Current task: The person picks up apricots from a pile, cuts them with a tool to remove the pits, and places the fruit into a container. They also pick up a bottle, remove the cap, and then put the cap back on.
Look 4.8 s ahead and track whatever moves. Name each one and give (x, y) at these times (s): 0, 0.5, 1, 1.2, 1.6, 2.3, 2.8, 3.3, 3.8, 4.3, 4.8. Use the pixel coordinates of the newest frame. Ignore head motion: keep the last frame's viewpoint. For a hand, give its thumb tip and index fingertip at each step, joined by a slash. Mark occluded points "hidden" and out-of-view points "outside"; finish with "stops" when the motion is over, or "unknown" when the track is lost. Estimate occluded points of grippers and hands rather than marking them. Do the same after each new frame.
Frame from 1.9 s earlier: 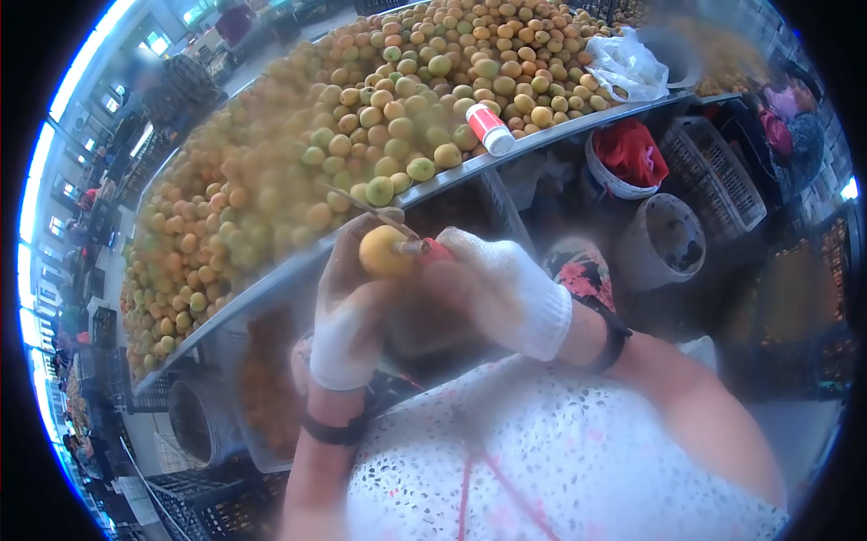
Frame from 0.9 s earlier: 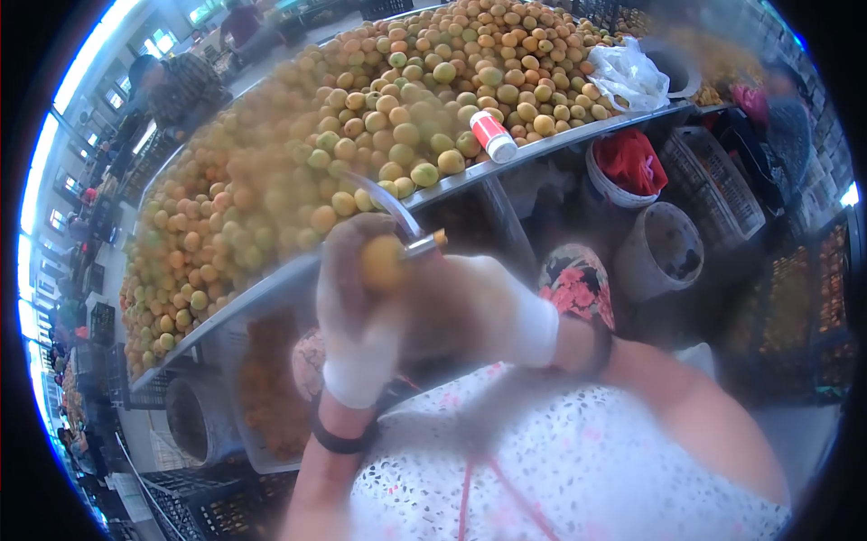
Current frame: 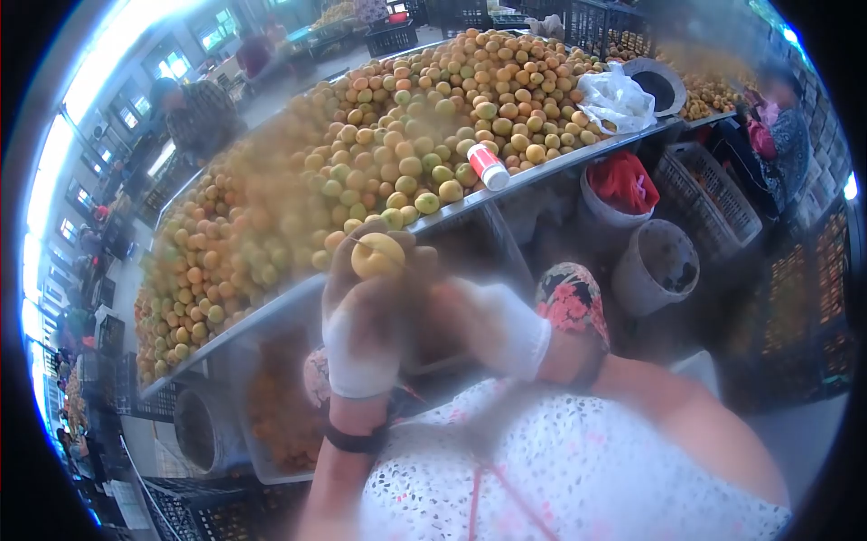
red-handled pitting knife: (428, 281) (441, 262) (442, 267) (444, 264) (446, 271) (466, 238) (472, 227) (438, 248) (404, 284) (459, 216) (446, 236)
yellow apricot: (378, 258) (407, 234) (408, 240) (416, 236) (416, 243) (420, 254) hidden hidden hidden (431, 267) (445, 302)
left hand: (377, 277)/(384, 222) (376, 229)/(420, 220) (379, 236)/(424, 234) (377, 240)/(428, 239) (389, 241)/(427, 246) (387, 250)/(418, 244) (455, 285)/(462, 248) (419, 270)/(461, 261) (420, 286)/(456, 267) (374, 270)/(412, 260) (417, 273)/(449, 287)
right hand: (436, 307)/(435, 300) (439, 288)/(449, 272) (438, 289)/(454, 278) (444, 289)/(458, 277) (443, 286)/(460, 280) (452, 269)/(465, 257) (467, 265)/(475, 251) (441, 272)/(464, 264) (414, 297)/(430, 274) (445, 256)/(451, 248) (448, 257)/(458, 260)

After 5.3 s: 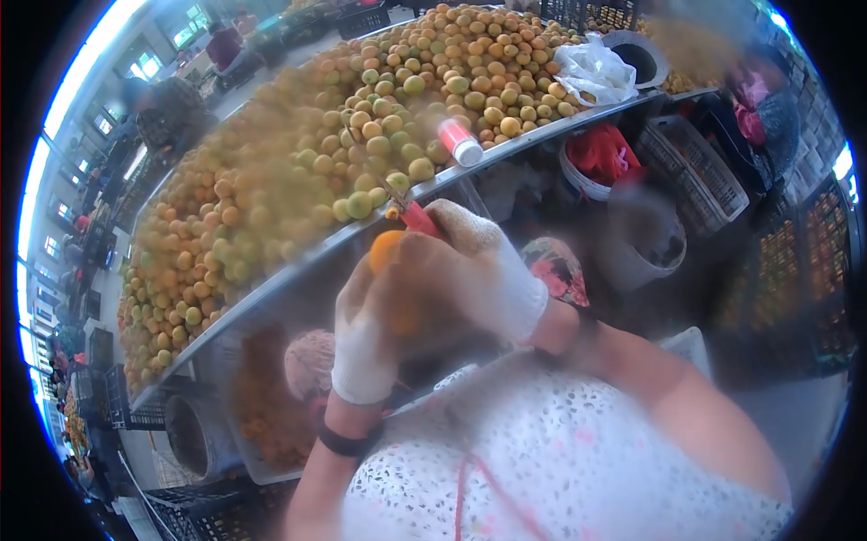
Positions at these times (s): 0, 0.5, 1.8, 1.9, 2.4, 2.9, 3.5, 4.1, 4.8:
red-handled pitting knife: (406, 211) (408, 220) (400, 239) (411, 233) (417, 238) (403, 218) (405, 237) (385, 237) (384, 279)
yellow apricot: (393, 268) (403, 291) (388, 286) (323, 292) hidden hidden hidden hidden hidden
orange apricot: hidden hidden hidden hidden hidden hidden hidden (285, 263) (352, 282)
left hand: (380, 260)/(394, 243) (412, 310)/(417, 279) (373, 283)/(378, 254) (311, 287)/(319, 268) (217, 244)/(204, 240) (225, 218)/(220, 215) (252, 228)/(240, 213) (257, 257)/(277, 240) (343, 316)/(339, 251)
right hand: (407, 239)/(415, 245) (417, 245)/(407, 268) (417, 274)/(412, 249) (427, 264)/(427, 247) (425, 252)/(429, 238) (410, 233)/(410, 227) (410, 255)/(409, 245) (394, 257)/(393, 251) (380, 300)/(390, 300)

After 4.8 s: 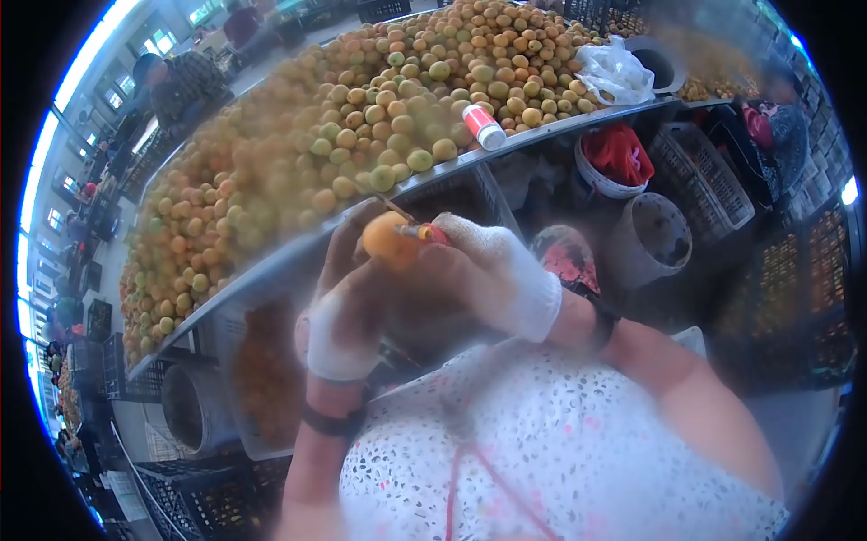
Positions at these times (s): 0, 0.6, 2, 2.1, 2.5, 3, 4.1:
red-handled pitting knife: (425, 233) (442, 250) (428, 229) (427, 237) (428, 252) (424, 251) (438, 244)
orange apricot: (389, 238) (403, 258) (368, 218) (368, 218) (374, 224) (374, 212) (397, 220)
left hand: (379, 268)/(375, 209) (403, 294)/(396, 214) (372, 242)/(371, 181) (376, 242)/(371, 183) (394, 250)/(376, 190) (374, 216)/(377, 184) (380, 223)/(408, 205)
right hand: (423, 250)/(427, 256) (445, 267)/(448, 274) (431, 247)/(421, 254) (430, 258)/(423, 263) (435, 270)/(433, 276) (424, 260)/(423, 257) (439, 262)/(443, 255)

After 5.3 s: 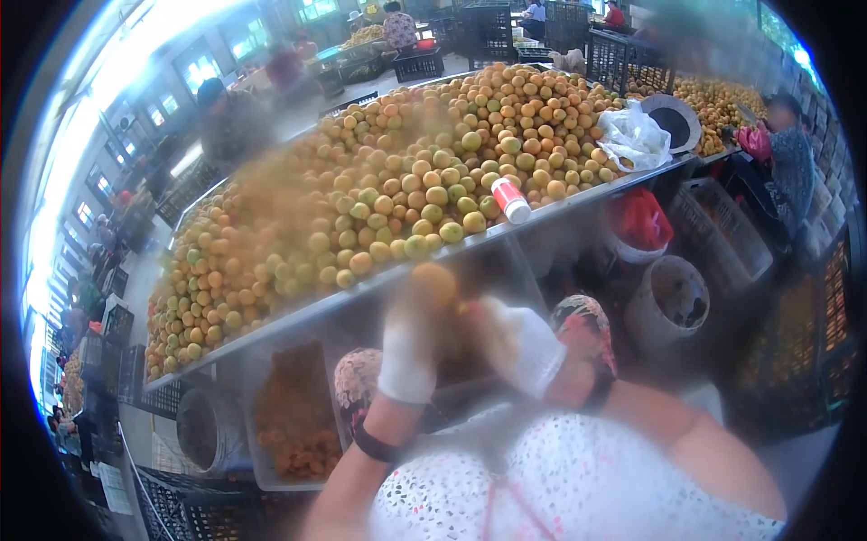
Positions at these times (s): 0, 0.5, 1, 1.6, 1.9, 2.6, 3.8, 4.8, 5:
red-handled pitting knife: (467, 307) (469, 322) (471, 327) (475, 331) (475, 328) (478, 313) (473, 313) (481, 354) (470, 350)
orange apricot: (432, 287) (431, 301) (440, 306) (445, 313) (457, 305) (432, 299) (430, 301) (427, 329) (416, 327)
left hand: (407, 279)/(439, 284) (410, 294)/(434, 295) (417, 298)/(441, 303) (424, 300)/(446, 309) (424, 296)/(442, 310) (409, 307)/(435, 282) (396, 294)/(422, 277) (413, 346)/(423, 295) (401, 340)/(413, 291)
right hand: (466, 322)/(476, 321) (468, 339)/(480, 335) (469, 342)/(481, 340) (474, 348)/(480, 343) (472, 348)/(473, 339) (473, 336)/(476, 335) (473, 330)/(479, 337) (486, 373)/(490, 371) (474, 366)/(479, 361)

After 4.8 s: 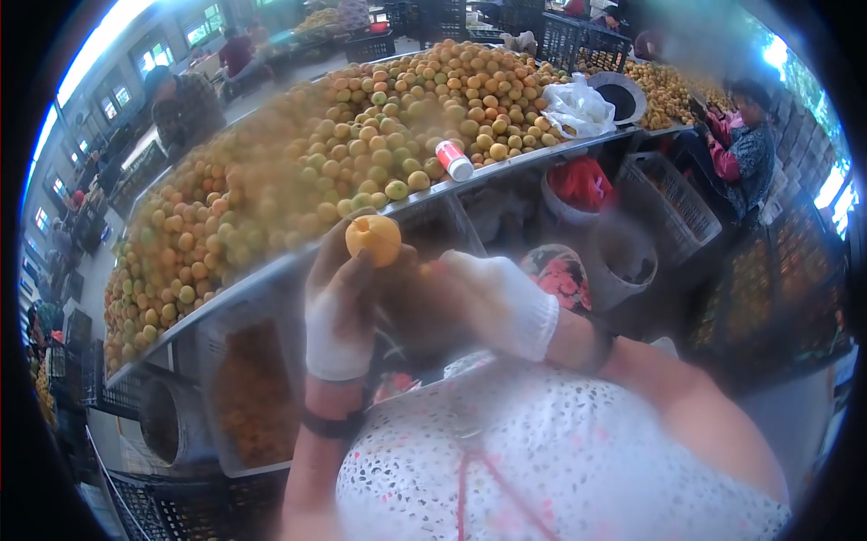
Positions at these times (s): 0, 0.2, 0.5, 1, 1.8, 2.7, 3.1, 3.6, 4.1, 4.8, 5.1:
red-handled pitting knife: (425, 268) (415, 266) (404, 245) (426, 232) (457, 224) (448, 229) (442, 235) (439, 246) (440, 249) (445, 249) (449, 253)
orange apricot: (373, 241) (362, 239) (360, 210) (397, 191) (435, 192) (439, 198) (430, 205) (425, 219) (417, 228) (421, 231) (422, 236)
left hand: (359, 251)/(369, 214) (347, 247)/(359, 211) (341, 209)/(365, 185) (364, 186)/(412, 191) (409, 179)/(445, 198) (422, 179)/(442, 201) (405, 185)/(435, 207) (400, 197)/(420, 210) (378, 204)/(418, 220) (389, 205)/(423, 222) (391, 211)/(425, 228)
right hand: (432, 285)/(436, 286) (420, 280)/(425, 279) (403, 261)/(410, 259) (428, 247)/(438, 247) (451, 242)/(452, 235) (443, 248)/(448, 249) (437, 253)/(447, 254) (439, 256)/(446, 256) (440, 259)/(451, 258) (446, 258)/(457, 264) (449, 262)/(458, 264)

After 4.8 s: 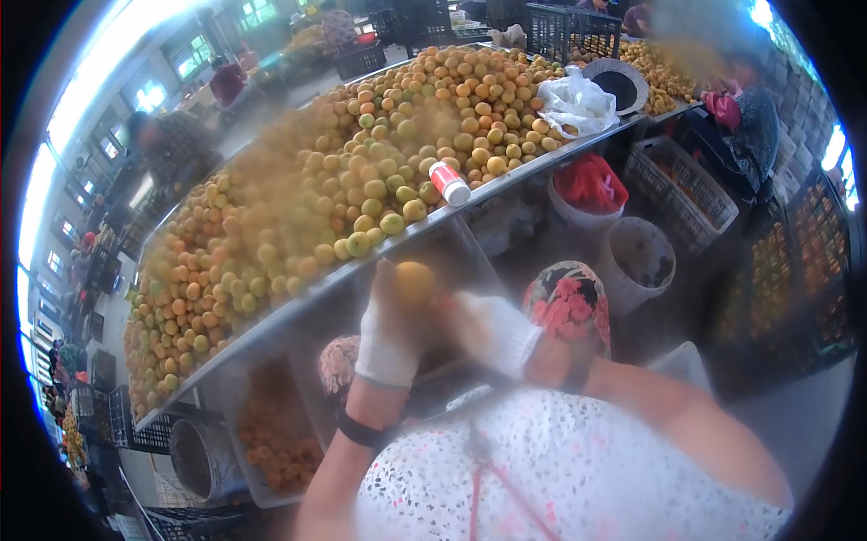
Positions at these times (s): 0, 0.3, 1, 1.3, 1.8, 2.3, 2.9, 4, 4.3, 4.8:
red-handled pitting knife: (439, 302) (443, 305) (448, 308) (449, 309) (442, 301) (448, 251) (381, 229) (450, 186) (464, 252) (486, 232)
orange apricot: (412, 284) (415, 286) (422, 292) (423, 292) (416, 285) (383, 297) hidden (360, 298) (363, 311) (375, 311)
left hand: (373, 263)/(414, 271) (377, 265)/(418, 275) (392, 272)/(419, 280) (392, 273)/(419, 281) (383, 270)/(417, 275) (371, 302)/(383, 283) (379, 272)/(386, 255) (334, 293)/(370, 262) (345, 303)/(375, 274) (373, 299)/(382, 267)
right hand: (439, 313)/(454, 314) (443, 316)/(455, 313) (448, 319)/(454, 318) (449, 319)/(454, 319) (443, 326)/(448, 321) (443, 273)/(442, 276) (379, 253)/(383, 258) (404, 208)/(398, 216) (394, 248)/(386, 270) (419, 234)/(431, 274)

